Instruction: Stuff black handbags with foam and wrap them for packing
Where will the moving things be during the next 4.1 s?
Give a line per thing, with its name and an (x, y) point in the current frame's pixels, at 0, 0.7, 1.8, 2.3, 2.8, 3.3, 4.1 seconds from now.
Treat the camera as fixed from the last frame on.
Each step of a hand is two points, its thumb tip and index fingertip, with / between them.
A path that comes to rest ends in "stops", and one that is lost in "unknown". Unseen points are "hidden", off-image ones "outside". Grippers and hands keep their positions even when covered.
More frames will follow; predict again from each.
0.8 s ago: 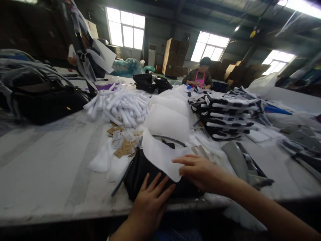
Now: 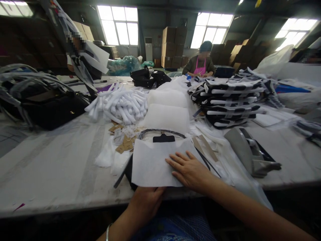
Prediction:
left hand: (160, 192)/(169, 181) (165, 171)/(169, 158) (166, 174)/(167, 166) (166, 174)/(167, 165) (166, 175)/(167, 163) (164, 164)/(166, 153) (160, 168)/(165, 153)
right hand: (173, 173)/(166, 160) (175, 172)/(170, 157) (177, 172)/(168, 166) (177, 172)/(168, 164) (176, 174)/(169, 159) (176, 163)/(171, 151) (178, 169)/(173, 153)

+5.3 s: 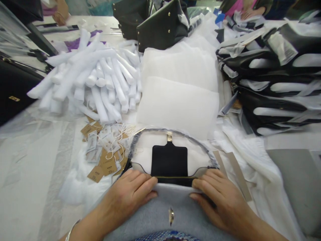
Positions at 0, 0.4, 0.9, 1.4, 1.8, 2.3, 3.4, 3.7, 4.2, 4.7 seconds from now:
black handbag: (171, 197) (170, 197) (169, 196) (170, 203) (170, 202) (170, 198) (168, 213) (168, 212) (168, 214) (167, 206)
thin white foam sheet: (171, 208) (170, 203) (170, 201) (170, 216) (169, 213) (176, 215) (172, 237) (173, 236) (172, 235) (169, 230)
left hand: (156, 192)/(156, 182) (158, 187)/(160, 166) (156, 178)/(164, 166) (166, 237)/(169, 192) (164, 236)/(170, 195) outside/(172, 205) outside/(175, 235) outside/(174, 237) outside/(175, 238) outside/(172, 232)
right hand: (195, 192)/(194, 191) (183, 178)/(180, 162) (189, 176)/(175, 166) (179, 221)/(175, 182) (177, 223)/(170, 192) (175, 159)/(173, 148) (178, 214)/(165, 205) (177, 214)/(165, 206) (173, 219)/(167, 218) (171, 210)/(168, 208)

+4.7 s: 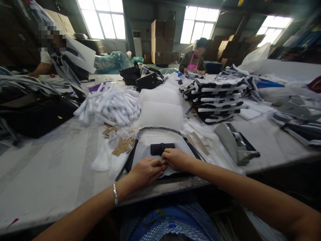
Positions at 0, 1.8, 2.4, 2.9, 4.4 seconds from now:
thin white foam sheet: (165, 165) (166, 164) (164, 163) (157, 164) (160, 161)
rectangular white foam pad: hidden hidden outside (164, 157) (164, 162)
left hand: (162, 173)/(166, 168) (166, 177)/(172, 166) (164, 178)/(171, 167) (164, 176)/(169, 168) (164, 180)/(168, 173)
right hand: (165, 161)/(163, 161) (211, 231)/(211, 226) outside (153, 155)/(143, 146) (164, 172)/(157, 160)

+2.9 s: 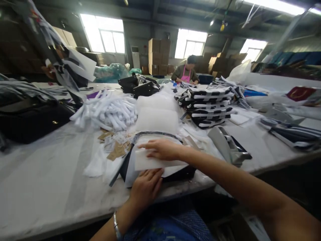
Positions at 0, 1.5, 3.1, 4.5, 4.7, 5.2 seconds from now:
thin white foam sheet: (153, 167) (156, 165) hidden (159, 160) (160, 162) (158, 163)
rectangular white foam pad: (160, 159) (160, 166) hidden (165, 161) (165, 162) (162, 163)
white foam tube: hidden hidden hidden (199, 173) (182, 187) (169, 183)
right hand: (149, 157)/(139, 149) (160, 175)/(153, 164) (137, 119)/(136, 116) (210, 179)/(203, 170) (192, 187)/(185, 180) (173, 185)/(164, 179)

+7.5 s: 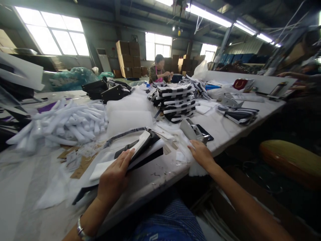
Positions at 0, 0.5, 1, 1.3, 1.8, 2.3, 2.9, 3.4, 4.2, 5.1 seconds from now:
black handbag: (125, 159) (123, 157) (123, 155) (122, 157) (131, 159) (134, 161) (134, 161) (132, 163) (134, 164) (135, 163)
thin white foam sheet: (120, 161) (118, 158) (114, 155) (116, 158) (129, 161) (132, 163) stops
rectangular white foam pad: (122, 159) (119, 157) (117, 151) (120, 154) (133, 163) (135, 167) (135, 167) (133, 168) (134, 166) (136, 168)
translucent wrapping strip: (193, 157) (189, 153) (158, 171) (165, 174) (157, 166) (146, 142) (139, 143) (149, 166) (156, 176) (154, 171)
left hand: (124, 170)/(133, 150) (125, 164)/(127, 146) (123, 161)/(123, 142) (125, 164)/(130, 147) (141, 170)/(146, 160) (144, 175)/(149, 165) (143, 175)/(149, 164) (140, 175)/(146, 164) (145, 180)/(151, 168) (145, 181)/(153, 171)
right hand: (190, 146)/(188, 143) (185, 143)/(186, 145) (149, 170)/(151, 170) (143, 161)/(143, 158) (155, 148)/(153, 150) (145, 140)/(146, 137) (141, 138)/(143, 138) (153, 168)/(145, 165) (166, 198)/(156, 195) (161, 178)/(149, 176)

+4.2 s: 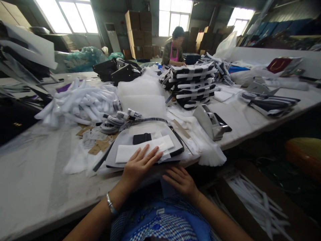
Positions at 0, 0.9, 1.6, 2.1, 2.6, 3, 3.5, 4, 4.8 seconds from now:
translucent wrapping strip: (166, 161) (164, 155) (160, 146) (161, 147) (162, 146) (162, 148) (161, 148) stops
piece of clear tape: hidden hidden hidden hidden hidden hidden (225, 118) (226, 136) (165, 146)
right hand: (173, 181)/(164, 178) (171, 164)/(160, 160) (169, 148)/(162, 149) (160, 147)/(165, 147) (157, 139)/(159, 136) (212, 114)/(212, 116) (234, 110)/(227, 117) (226, 133)/(226, 134) (167, 147)/(170, 150)

